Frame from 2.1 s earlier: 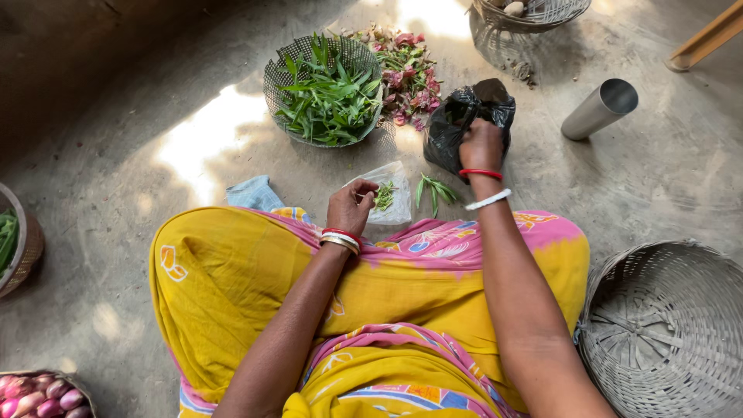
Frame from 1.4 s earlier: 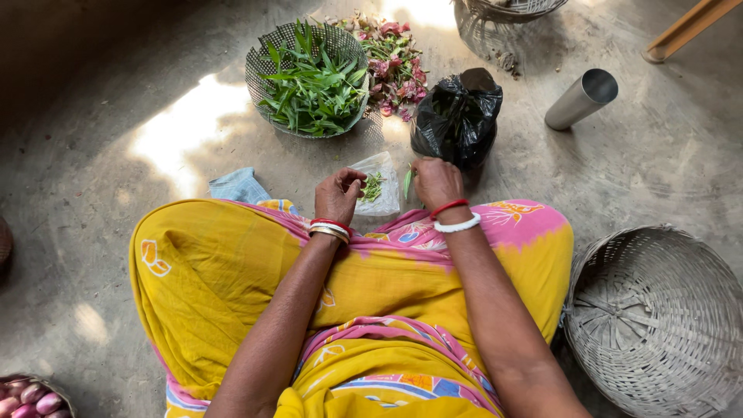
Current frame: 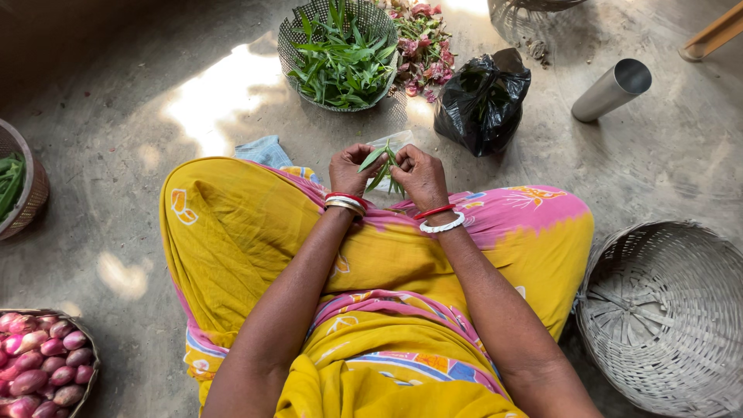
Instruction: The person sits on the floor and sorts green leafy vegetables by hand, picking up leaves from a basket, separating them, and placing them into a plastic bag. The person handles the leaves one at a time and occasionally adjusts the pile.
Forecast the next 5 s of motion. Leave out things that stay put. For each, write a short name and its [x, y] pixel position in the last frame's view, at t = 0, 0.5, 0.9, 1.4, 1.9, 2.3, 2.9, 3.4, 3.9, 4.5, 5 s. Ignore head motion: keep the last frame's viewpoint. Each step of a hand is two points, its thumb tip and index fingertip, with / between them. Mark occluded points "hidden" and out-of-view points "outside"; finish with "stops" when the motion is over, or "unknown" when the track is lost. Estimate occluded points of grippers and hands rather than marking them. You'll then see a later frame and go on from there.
green leafy sprig: [384, 165] [382, 165] [387, 176] [381, 176] [417, 177] [416, 176] [407, 184] [402, 182] [401, 180] [398, 181] [392, 176]
left hand: [384, 156]/[377, 154] [381, 155]/[377, 150] [387, 163]/[384, 161] [382, 163]/[381, 161] [378, 153]/[378, 158] [383, 141]/[385, 145] [405, 169]/[403, 164] [400, 161]/[397, 158] [396, 158]/[394, 168] [398, 166]/[394, 167] [395, 156]/[384, 148]
right hand: [391, 168]/[398, 165] [390, 170]/[395, 164] [398, 156]/[395, 155] [396, 159]/[392, 161] [429, 153]/[425, 154] [426, 154]/[424, 157] [411, 158]/[410, 163] [412, 158]/[407, 161] [408, 158]/[405, 162] stops

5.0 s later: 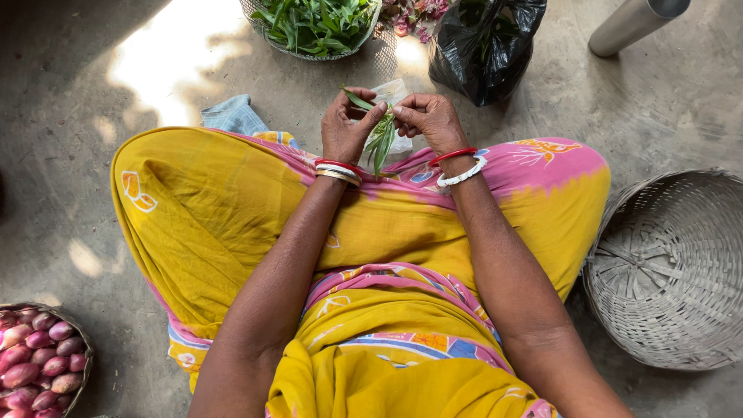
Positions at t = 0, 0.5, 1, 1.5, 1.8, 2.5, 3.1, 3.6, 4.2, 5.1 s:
left hand: [384, 108]/[370, 98] [388, 118]/[386, 108] [393, 123]/[388, 118] [390, 123]/[383, 128] [391, 129]/[384, 128] [388, 129]/[386, 125] stops

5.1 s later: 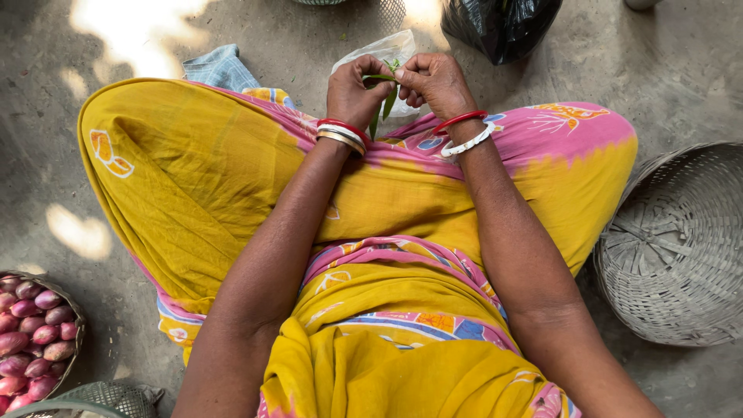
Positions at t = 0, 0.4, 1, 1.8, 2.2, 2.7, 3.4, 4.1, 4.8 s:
green leafy sprig: [385, 94] [386, 95] [382, 81] [406, 98] [440, 84] [413, 96] [411, 99] [402, 104] [404, 106]
left hand: [389, 84]/[386, 80] [391, 83]/[387, 78] [392, 78]/[387, 75] [380, 70]/[375, 69] [378, 71]/[378, 69] [371, 53]/[362, 28] [409, 93]/[411, 73] [404, 85]/[403, 77] [404, 86]/[400, 77]
right hand: [398, 71]/[401, 81] [397, 70]/[398, 78] [397, 69]/[399, 76] [419, 78]/[422, 82] [458, 65]/[457, 67] [431, 70]/[431, 74] [422, 65]/[423, 75] [412, 66]/[413, 76] [410, 66]/[414, 78]

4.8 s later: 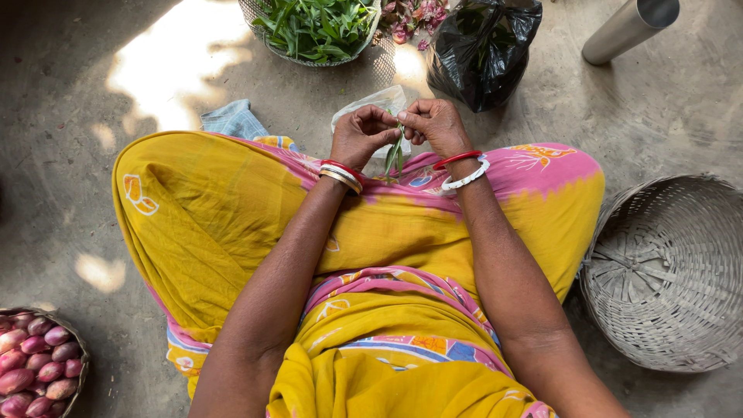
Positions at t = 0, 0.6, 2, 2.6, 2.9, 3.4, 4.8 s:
green leafy sprig: [396, 149] [395, 147] [393, 145] [408, 144] [417, 143] [404, 149] [402, 147]
left hand: [395, 131]/[392, 123] [397, 132]/[394, 124] [379, 112]/[381, 115] [373, 110]/[374, 113] [375, 122]/[380, 117] [406, 134]/[395, 120] [404, 135]/[396, 131]
right hand: [400, 115]/[404, 125] [399, 116]/[403, 126] [399, 115]/[403, 127] [413, 115]/[416, 125] [422, 114]/[424, 122] [410, 117]/[411, 127] [403, 118]/[408, 130]

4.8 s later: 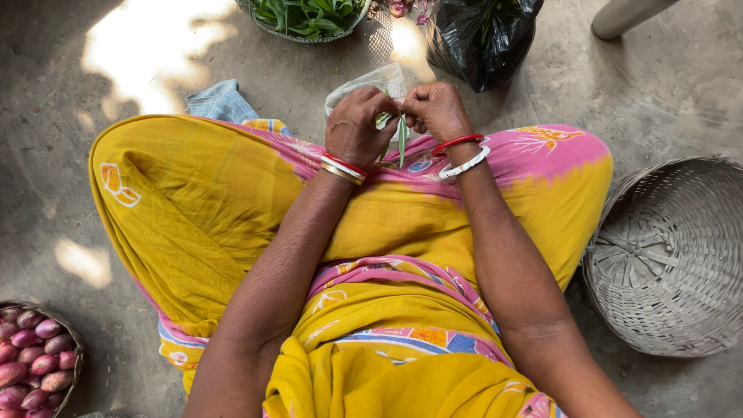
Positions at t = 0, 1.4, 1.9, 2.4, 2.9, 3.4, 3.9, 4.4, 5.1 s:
green leafy sprig: [398, 130] [414, 137] [406, 131] [394, 122] [399, 123] [396, 124] [397, 123] [400, 116] [391, 110]
left hand: [400, 117]/[391, 113] [373, 110]/[378, 102] [404, 117]/[400, 113] [392, 104]/[388, 101] [390, 104]/[389, 102] [390, 100]/[390, 103] [388, 97]/[388, 99] [392, 108]/[391, 98] [387, 102]/[381, 97]
right hand: [398, 99]/[404, 113] [418, 108]/[422, 116] [412, 97]/[413, 109] [395, 111]/[394, 98] [395, 111]/[394, 86] [394, 115]/[391, 92] [390, 108]/[386, 89] [403, 96]/[397, 81] [397, 107]/[395, 88]

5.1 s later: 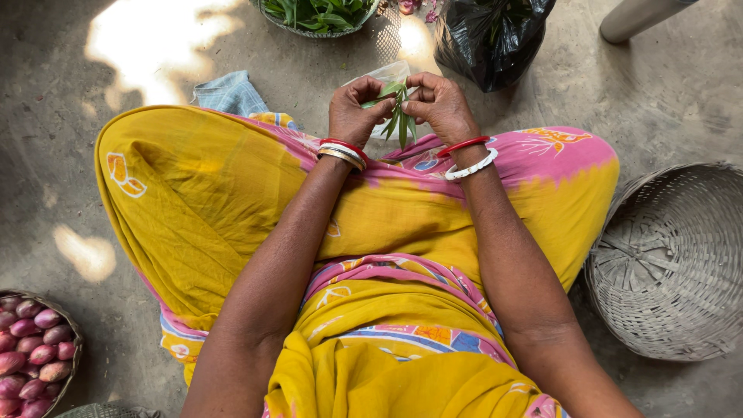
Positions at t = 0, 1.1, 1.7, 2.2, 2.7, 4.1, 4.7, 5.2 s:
green leafy sprig: [397, 108] [402, 116] [404, 117] [404, 120] [404, 126] [415, 112] [411, 115] [402, 114]
left hand: [393, 101]/[388, 95] [399, 109]/[390, 112] [405, 107]/[395, 111] [403, 113]/[394, 118] [406, 118]/[392, 122] [409, 111]/[401, 103] [406, 108]/[400, 104] [391, 98]/[393, 104]
right hand: [403, 106]/[402, 86] [402, 90]/[402, 92] [403, 89]/[404, 89] [403, 92]/[402, 90] [399, 98]/[399, 98] [414, 81]/[415, 83] [413, 86]/[413, 85] [412, 89]/[409, 86]

